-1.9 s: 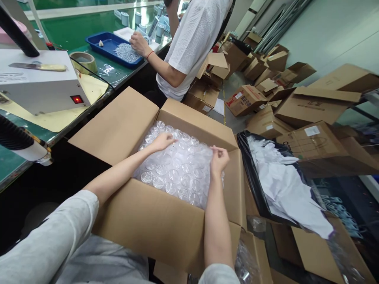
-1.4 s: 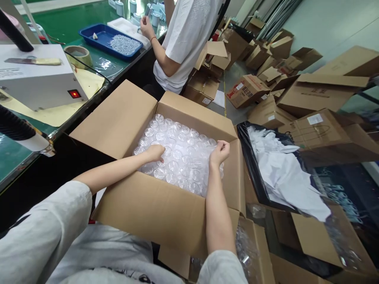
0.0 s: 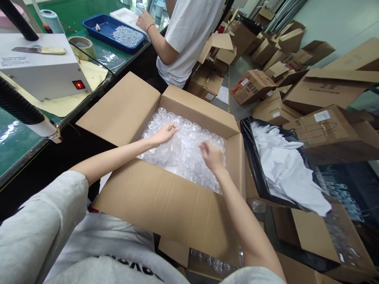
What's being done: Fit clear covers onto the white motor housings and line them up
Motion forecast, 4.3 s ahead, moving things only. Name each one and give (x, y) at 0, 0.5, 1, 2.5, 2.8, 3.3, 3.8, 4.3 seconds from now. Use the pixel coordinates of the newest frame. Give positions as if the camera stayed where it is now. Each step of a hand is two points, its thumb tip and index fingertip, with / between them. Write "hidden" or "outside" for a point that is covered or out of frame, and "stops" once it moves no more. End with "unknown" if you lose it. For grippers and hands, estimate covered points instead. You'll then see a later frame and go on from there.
bunch of thin clear plastic film: (192, 154) (172, 157) (201, 155) (185, 151) (197, 155) (201, 158) (205, 162) (207, 152)
left hand: (177, 129)/(176, 133) (157, 155)/(159, 153) (175, 164)/(175, 161) (175, 128)/(168, 134) (171, 145)/(168, 143) (188, 149)/(188, 141) (186, 147)/(187, 156) (182, 138)/(179, 139)
right hand: (198, 146)/(196, 147) (178, 151)/(179, 156) (207, 139)/(207, 142) (196, 138)/(193, 139) (206, 140)/(206, 141) unknown

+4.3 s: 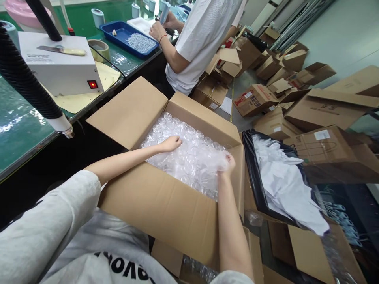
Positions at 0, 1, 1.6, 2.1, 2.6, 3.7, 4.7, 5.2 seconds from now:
bunch of thin clear plastic film: (208, 159) (190, 170) (219, 168) (187, 161) (183, 164) (192, 163) (188, 157) (183, 157)
left hand: (186, 143)/(183, 144) (167, 162)/(167, 161) (171, 144)/(175, 148) (176, 145)/(174, 142) (154, 154)/(159, 159) (162, 142)/(161, 142) (171, 127)/(170, 133) unknown
right hand: (217, 145)/(217, 145) (185, 185)/(185, 189) (233, 152)/(229, 160) (183, 174)/(177, 175) (196, 156)/(194, 160) (209, 152)/(212, 155) (196, 156)/(193, 152) (185, 149)/(181, 149)

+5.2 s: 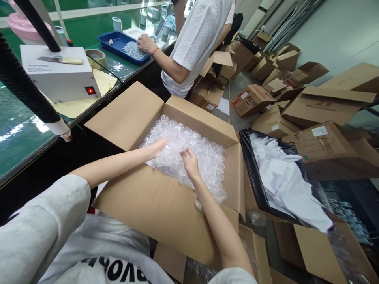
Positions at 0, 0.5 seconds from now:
bunch of thin clear plastic film: (181, 158) (219, 171)
right hand: (182, 149)/(179, 150) (234, 145)/(232, 153)

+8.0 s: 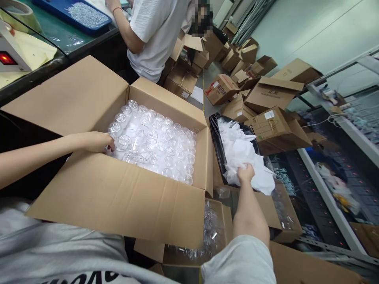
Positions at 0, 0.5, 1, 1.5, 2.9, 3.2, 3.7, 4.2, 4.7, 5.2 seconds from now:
bunch of thin clear plastic film: hidden hidden hidden hidden (163, 159) (167, 160) (157, 159) (177, 160) (163, 150) (173, 158)
left hand: (107, 152)/(112, 156) (105, 154)/(104, 161) (118, 153)/(119, 150) (112, 156)/(107, 157) (116, 147)/(119, 144) (124, 148)/(123, 145) (127, 139)/(126, 135) (126, 154)/(128, 151) (121, 151)/(123, 148) (129, 153)/(130, 150)

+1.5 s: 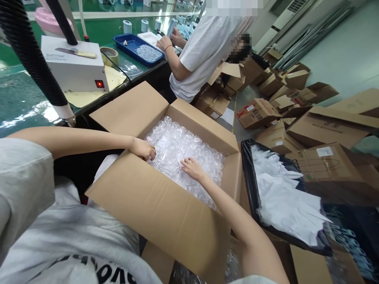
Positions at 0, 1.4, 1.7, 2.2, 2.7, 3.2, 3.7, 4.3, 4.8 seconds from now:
bunch of thin clear plastic film: hidden (189, 174) (193, 176) (183, 172) (204, 178) (188, 165) (200, 175) (190, 163) (186, 154)
left hand: (145, 160)/(142, 161) (147, 153)/(150, 150) (154, 155)/(153, 152) (159, 147)/(158, 143) (154, 161)/(156, 158) (150, 157)/(152, 154) (157, 160)/(158, 158) (151, 142)/(153, 145) (163, 146)/(164, 141)
right hand: (181, 167)/(182, 171) (191, 169)/(187, 174) (193, 171)/(190, 176) (187, 177)/(191, 182) (206, 159)/(202, 166) (182, 159)/(184, 157) (197, 163)/(200, 171) (190, 160)/(195, 161) (187, 154)/(189, 152)

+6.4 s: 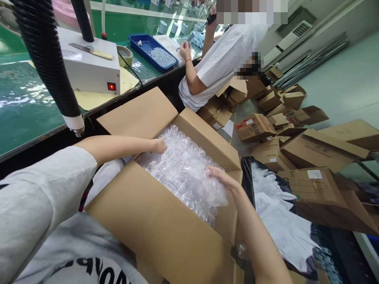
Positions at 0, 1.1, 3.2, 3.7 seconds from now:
bunch of thin clear plastic film: (206, 183) (179, 154) (177, 149) (194, 160)
left hand: (162, 156)/(164, 153) (178, 143)/(175, 145) (176, 141)/(174, 138) (179, 141)/(177, 137)
right hand: (203, 169)/(205, 173) (178, 156)/(182, 141) (179, 151)/(182, 150) (205, 157)/(202, 155)

